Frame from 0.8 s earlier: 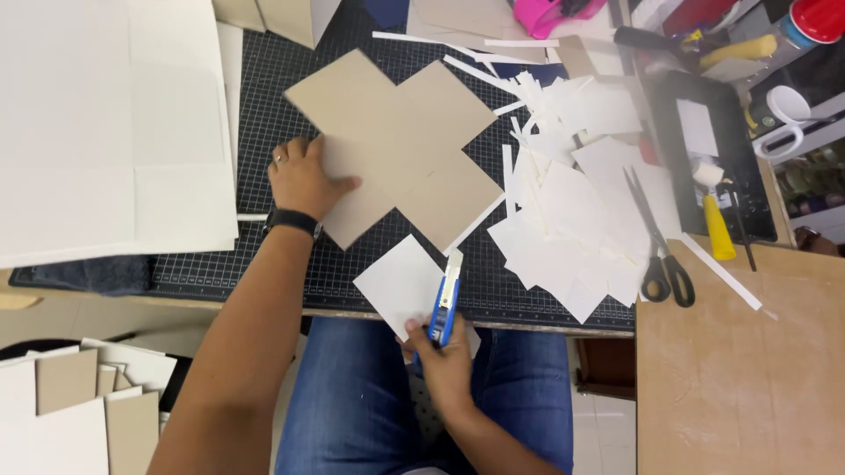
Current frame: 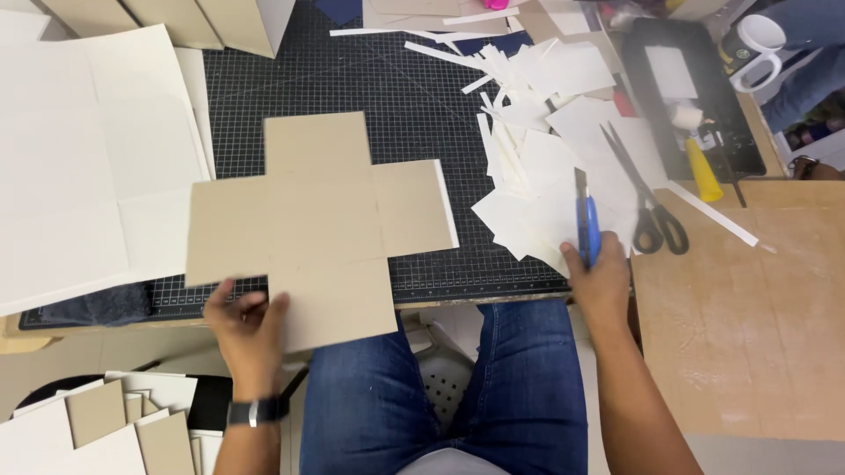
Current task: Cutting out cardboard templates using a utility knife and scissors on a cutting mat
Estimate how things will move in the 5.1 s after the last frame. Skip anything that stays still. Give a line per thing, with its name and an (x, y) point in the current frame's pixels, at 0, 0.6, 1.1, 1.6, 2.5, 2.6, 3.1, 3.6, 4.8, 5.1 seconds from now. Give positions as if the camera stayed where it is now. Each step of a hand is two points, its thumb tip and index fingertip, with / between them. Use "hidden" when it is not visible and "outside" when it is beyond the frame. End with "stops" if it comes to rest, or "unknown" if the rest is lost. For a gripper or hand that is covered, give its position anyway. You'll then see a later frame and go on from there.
cross-shaped cardboard template: (323, 222) (301, 244) stops
blue utility knife: (586, 224) (450, 212) (430, 201) (425, 202) (441, 252) (442, 258) (457, 290) (472, 283) (447, 271) (454, 286)
left hand: (283, 296)/(229, 287) (409, 223)/(408, 198) (411, 215)/(404, 196) stops
right hand: (564, 245)/(590, 246) (450, 235)/(457, 201) (430, 218)/(429, 185) (426, 224)/(421, 194) (445, 282)/(441, 250) (447, 290)/(442, 257) (461, 324)/(456, 288) (472, 312)/(471, 273) (454, 299)/(449, 270) (459, 316)/(454, 285)

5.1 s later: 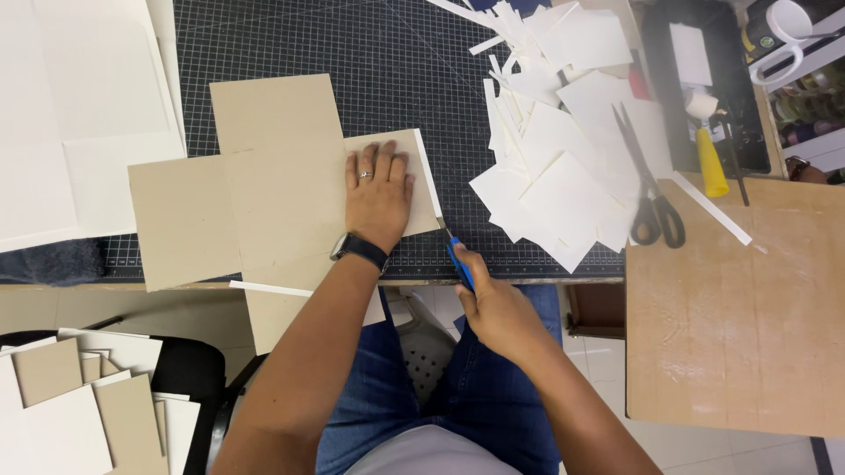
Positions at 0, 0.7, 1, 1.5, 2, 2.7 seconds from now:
blue utility knife: (458, 259) (452, 209) (460, 185) (433, 169) (436, 201) (438, 168)
right hand: (462, 290)/(458, 258) (452, 234)/(454, 200) (456, 212)/(463, 179) (430, 192)/(429, 159) (439, 228)/(437, 201) (432, 185)/(436, 148)

